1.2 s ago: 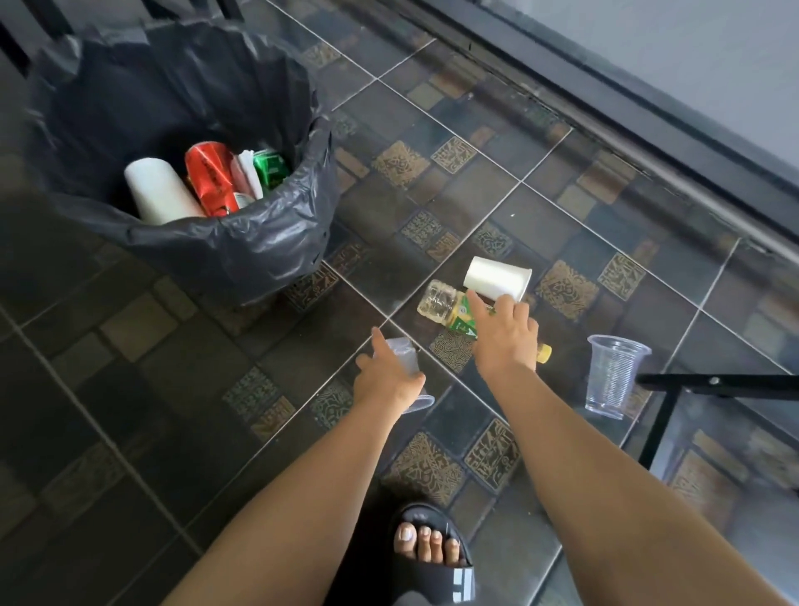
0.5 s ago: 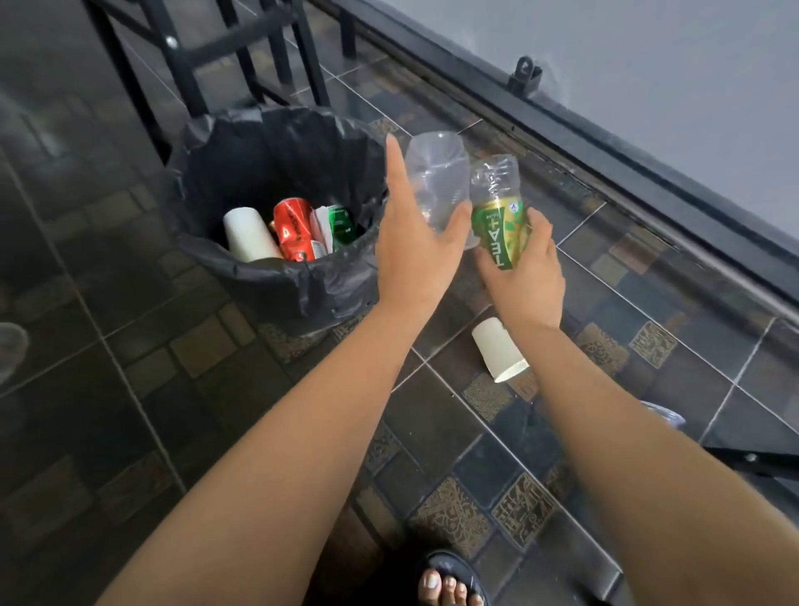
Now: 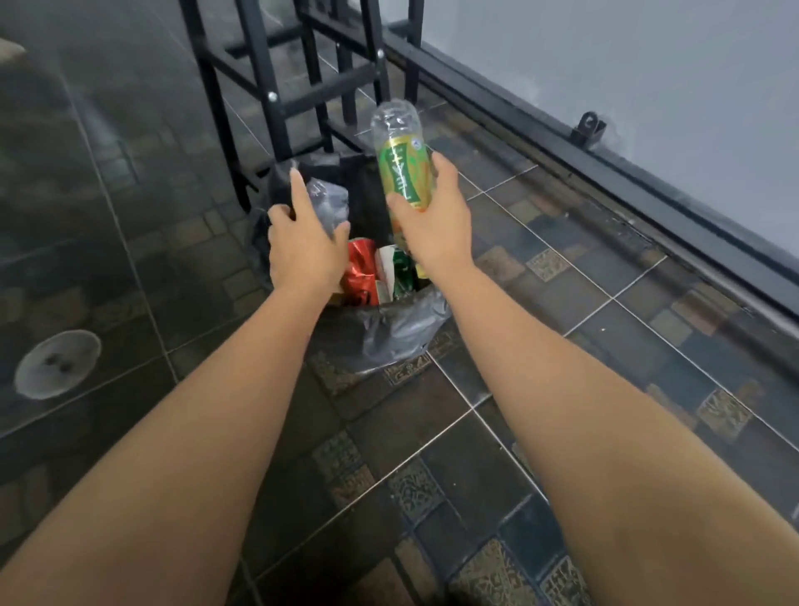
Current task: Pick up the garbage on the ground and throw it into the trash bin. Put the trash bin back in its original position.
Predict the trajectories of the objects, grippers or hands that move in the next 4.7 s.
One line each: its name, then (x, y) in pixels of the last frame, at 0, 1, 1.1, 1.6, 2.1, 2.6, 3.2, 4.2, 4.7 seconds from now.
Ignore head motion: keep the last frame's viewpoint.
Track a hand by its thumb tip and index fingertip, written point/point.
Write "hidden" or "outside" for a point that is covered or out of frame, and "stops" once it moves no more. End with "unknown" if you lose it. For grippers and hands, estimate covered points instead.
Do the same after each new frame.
clear plastic cup: (326, 212) (335, 271) (335, 271) (335, 271) (335, 271) (335, 271) (335, 271) (335, 271) (346, 287)
green-label plastic tea bottle: (407, 179) (399, 255) (399, 255) (399, 255) (399, 255) (399, 255) (399, 255) (399, 255) (432, 283)
white paper cup: (550, 403) (550, 403) (550, 403) (550, 403) (548, 376) (542, 272) (316, 203) (314, 233) (325, 209)
clear plastic cup: (739, 524) (739, 524) (739, 524) (739, 524) (684, 441) (630, 302) (415, 190) (387, 234) (417, 227)
trash bin with black liner: (360, 262) (360, 262) (360, 262) (360, 262) (360, 262) (360, 262) (360, 262) (359, 258) (376, 235)
left hand: (343, 219)/(287, 168) (533, 317)/(512, 277) (564, 351)/(542, 312) (604, 415)/(569, 379) (572, 392)/(567, 375) (560, 294)/(540, 241) (341, 220)/(307, 172) (268, 212)/(279, 208) (278, 200)/(273, 175)
right hand: (392, 194)/(434, 157) (582, 344)/(596, 320) (621, 376)/(639, 355) (679, 507)/(745, 477) (647, 453)/(701, 414) (600, 309)/(670, 271) (403, 205)/(435, 159) (442, 220)/(448, 199) (486, 227)/(502, 192)

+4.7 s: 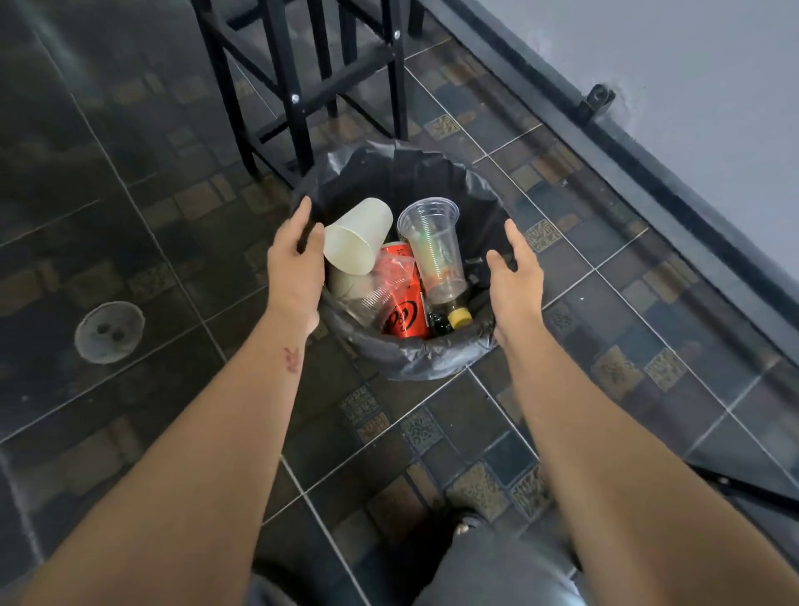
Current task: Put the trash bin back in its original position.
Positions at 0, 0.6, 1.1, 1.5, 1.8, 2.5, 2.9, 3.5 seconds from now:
clear plastic cup: (375, 294) hidden hidden hidden hidden hidden hidden outside
green-label plastic tea bottle: (444, 290) hidden hidden hidden hidden hidden hidden outside
white paper cup: (358, 235) hidden hidden hidden hidden hidden hidden outside
clear plastic cup: (434, 245) hidden hidden hidden hidden hidden hidden outside
trash bin with black liner: (402, 259) outside hidden hidden hidden hidden hidden outside

